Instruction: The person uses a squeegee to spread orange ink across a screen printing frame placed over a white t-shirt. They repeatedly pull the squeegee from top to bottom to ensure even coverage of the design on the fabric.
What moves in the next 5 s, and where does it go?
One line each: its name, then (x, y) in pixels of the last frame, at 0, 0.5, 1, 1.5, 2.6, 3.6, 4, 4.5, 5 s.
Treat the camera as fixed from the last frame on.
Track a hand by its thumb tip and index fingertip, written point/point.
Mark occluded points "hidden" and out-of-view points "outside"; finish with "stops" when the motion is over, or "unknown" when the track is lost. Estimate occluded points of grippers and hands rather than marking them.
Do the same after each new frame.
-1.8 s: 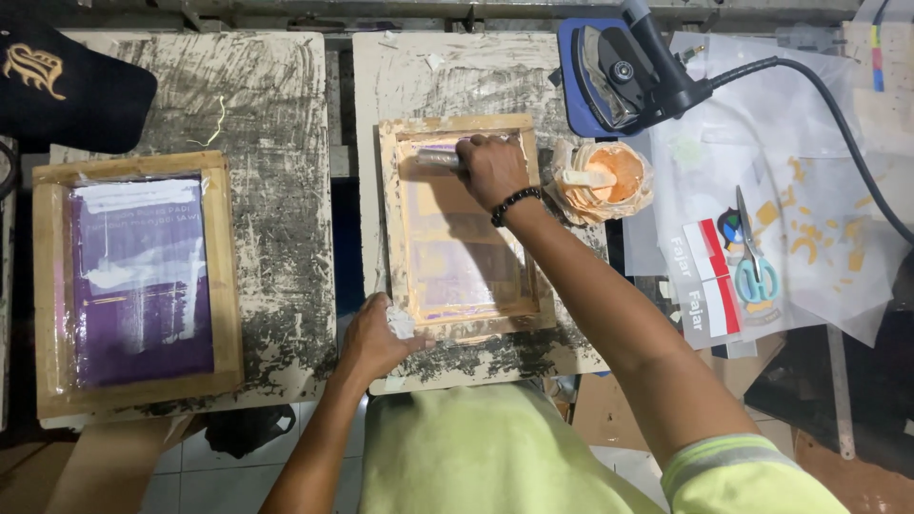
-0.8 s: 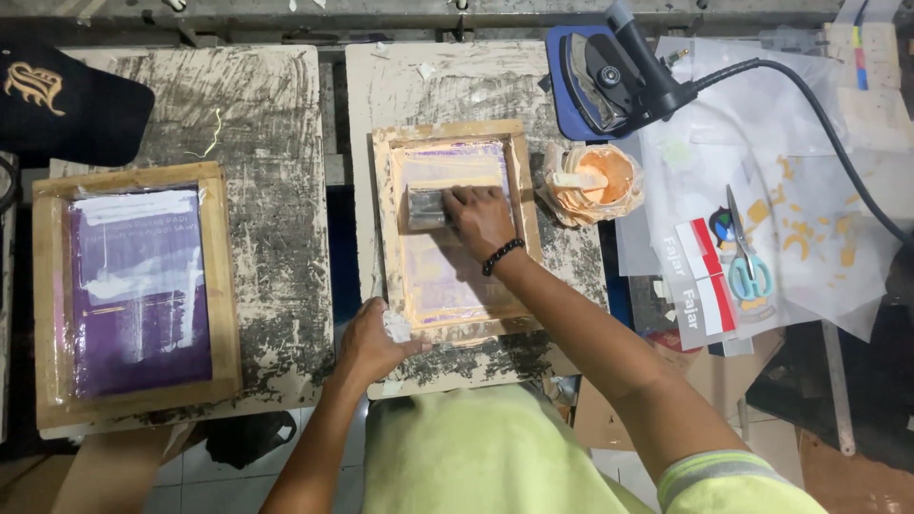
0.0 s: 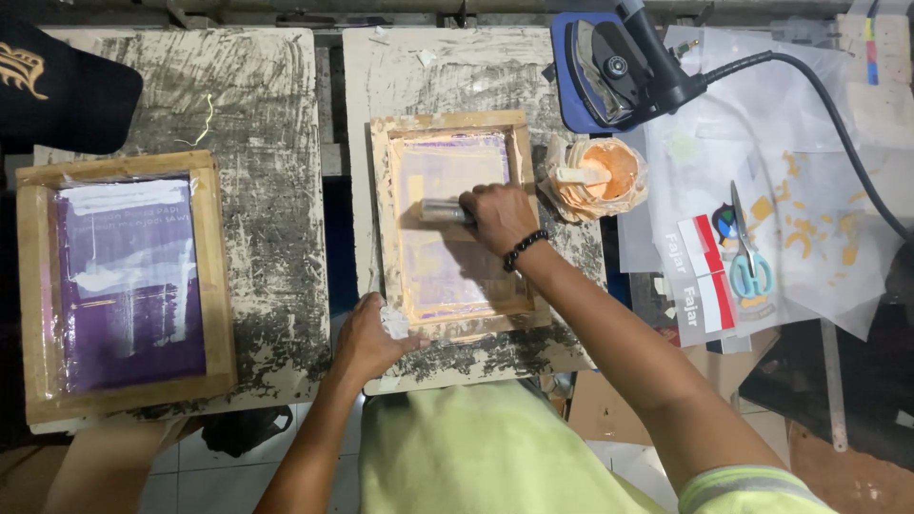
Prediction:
metal-handled squeegee: (460, 211) (451, 193) (442, 154) (448, 241) (459, 204) (445, 163) (437, 213) (448, 196) (457, 155)
right hand: (471, 229)/(475, 218) (452, 216)/(449, 191) (451, 170)/(452, 157) (460, 255)/(464, 244) (468, 219)/(472, 209) (453, 179)/(457, 168) (446, 230)/(449, 216) (451, 211)/(444, 190) (467, 171)/(471, 159)

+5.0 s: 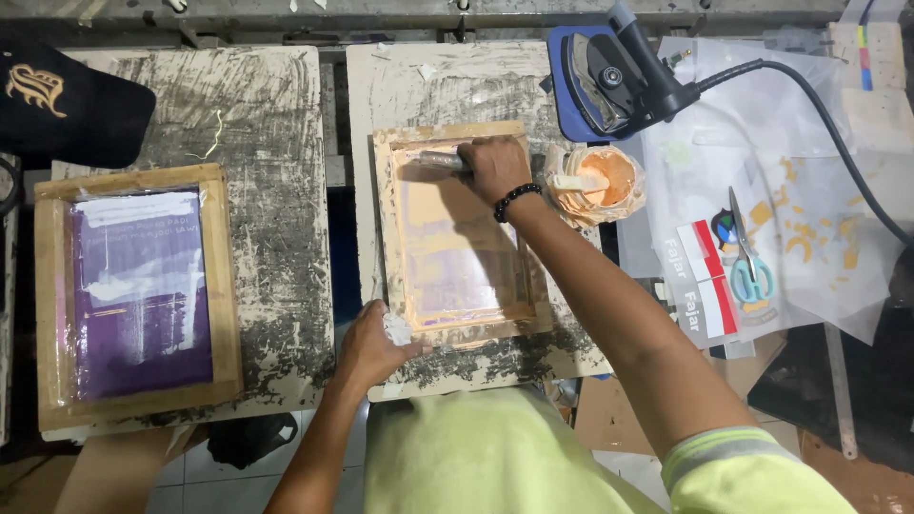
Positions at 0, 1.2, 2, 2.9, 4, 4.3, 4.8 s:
metal-handled squeegee: (457, 163) (455, 183) (456, 221) (458, 194) (443, 154) (431, 173) (448, 266)
right hand: (466, 179)/(471, 167) (465, 198)/(468, 185) (467, 236)/(467, 222) (469, 212)/(473, 201) (450, 175)/(453, 158) (445, 191)/(446, 173) (462, 281)/(463, 269)

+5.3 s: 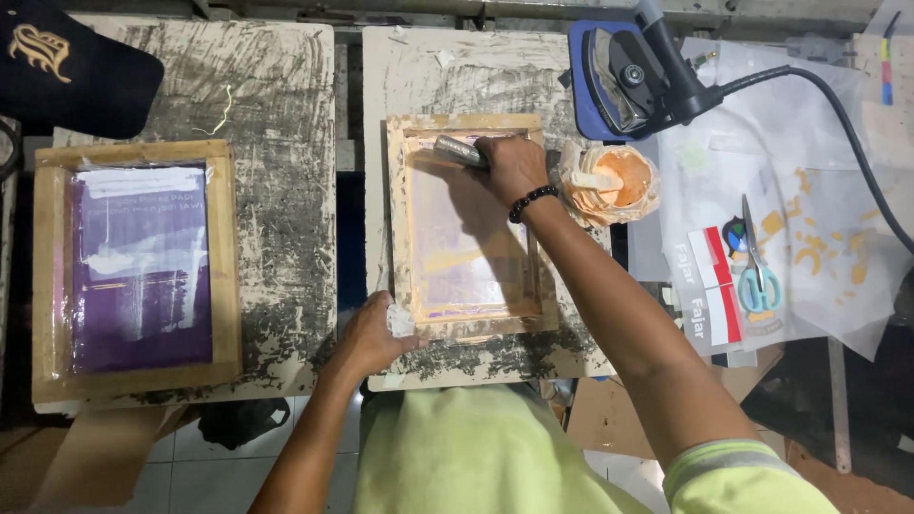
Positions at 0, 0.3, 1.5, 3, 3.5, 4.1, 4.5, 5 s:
metal-handled squeegee: (470, 153) (458, 156) (529, 249) stops
white rag: (400, 320) (400, 320) (397, 324) (383, 331) (389, 345) (356, 304) (372, 214) (391, 142)
left hand: (422, 345)/(393, 311) (421, 344)/(392, 306) (424, 356)/(389, 298) (421, 353)/(388, 342) (435, 359)/(407, 343) (368, 310)/(347, 308) (375, 236)/(364, 205) (383, 143)/(373, 137)
right hand: (477, 178)/(483, 159) (470, 177)/(473, 161) (525, 235)/(544, 238) (592, 275)/(577, 272) (571, 306)/(566, 285) (563, 329)/(553, 298) (562, 326)/(554, 296) (558, 322)/(554, 301)

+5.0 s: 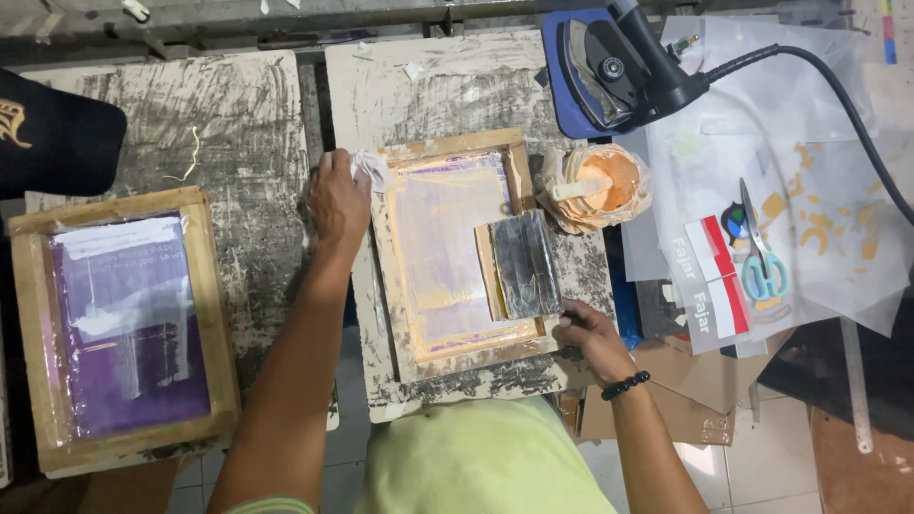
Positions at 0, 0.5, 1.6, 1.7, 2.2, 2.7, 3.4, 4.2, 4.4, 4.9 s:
metal-handled squeegee: (520, 267) (520, 267) (516, 267) (517, 266) (477, 215) (452, 251) (466, 266) (461, 291) (454, 256) (441, 192)
white rag: (368, 170) (357, 140) (355, 157) (341, 166) (354, 205) (357, 203) stops
left hand: (360, 172)/(349, 167) (380, 141)/(363, 140) (356, 163)/(358, 163) (331, 175)/(338, 177) (364, 209)/(368, 203) stops
right hand: (560, 332)/(554, 310) (561, 336)/(555, 312) (549, 284)/(565, 262) (531, 286)/(556, 261) (498, 246)/(512, 221) (475, 242)/(466, 244) (498, 271)/(488, 270) (491, 299)/(465, 273) (481, 266)/(455, 241) (469, 200)/(446, 176)

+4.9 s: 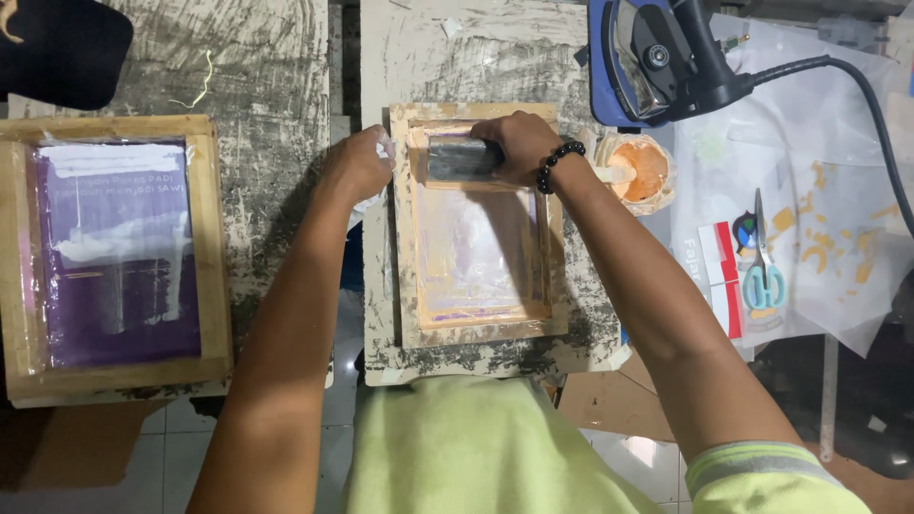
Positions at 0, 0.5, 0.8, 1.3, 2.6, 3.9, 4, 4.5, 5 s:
metal-handled squeegee: (467, 158) (470, 199) (478, 191) (472, 228) (477, 192) (470, 162) (472, 182) (474, 261) (477, 261)
white rag: (381, 153) (383, 150) (384, 151) (380, 146) (403, 180) (400, 172) (399, 174) (403, 158) (407, 100)
left hand: (385, 162)/(393, 160) (386, 161)/(393, 159) (386, 161)/(394, 160) (385, 158)/(391, 154) (396, 206)/(408, 192) (397, 203)/(407, 190) (398, 201)/(406, 191) (402, 173)/(404, 151) (409, 104)/(406, 92)
right hand: (492, 172)/(471, 144) (484, 203)/(474, 193) (503, 196)/(496, 196) (495, 231)/(482, 234) (497, 194)/(491, 196) (495, 167)/(485, 165) (501, 188)/(486, 186) (502, 268)/(492, 271) (505, 268)/(496, 269)

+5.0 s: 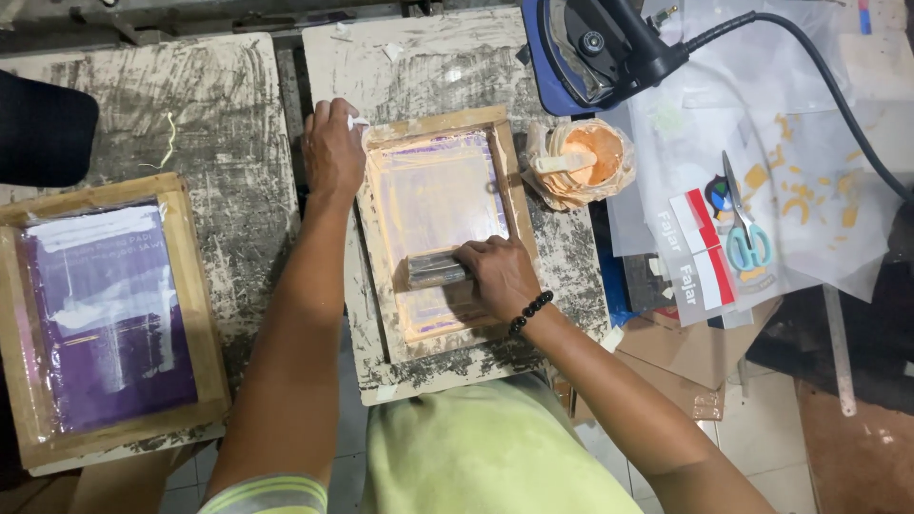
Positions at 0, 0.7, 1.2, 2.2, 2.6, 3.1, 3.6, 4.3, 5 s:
metal-handled squeegee: (447, 267) (431, 209) (432, 179) (423, 219) (447, 227) (444, 201) (446, 237) (458, 252) (453, 247)
white rag: (356, 124) (353, 195) (355, 192) (353, 198) (349, 195) (353, 196) (351, 193) (387, 428) hidden
left hand: (359, 128)/(352, 118) (359, 200)/(352, 192) (361, 197)/(355, 192) (359, 196)/(352, 188) (356, 194)/(350, 186) (359, 195)/(352, 187) (359, 194)/(351, 186) (662, 462)/(621, 420) unknown
right hand: (475, 269)/(467, 271) (445, 213)/(434, 207) (464, 184)/(454, 182) (457, 224)/(446, 226) (471, 228)/(463, 229) (469, 206)/(460, 205) (474, 238)/(465, 242) (482, 262)/(475, 259) (487, 259)/(483, 254)

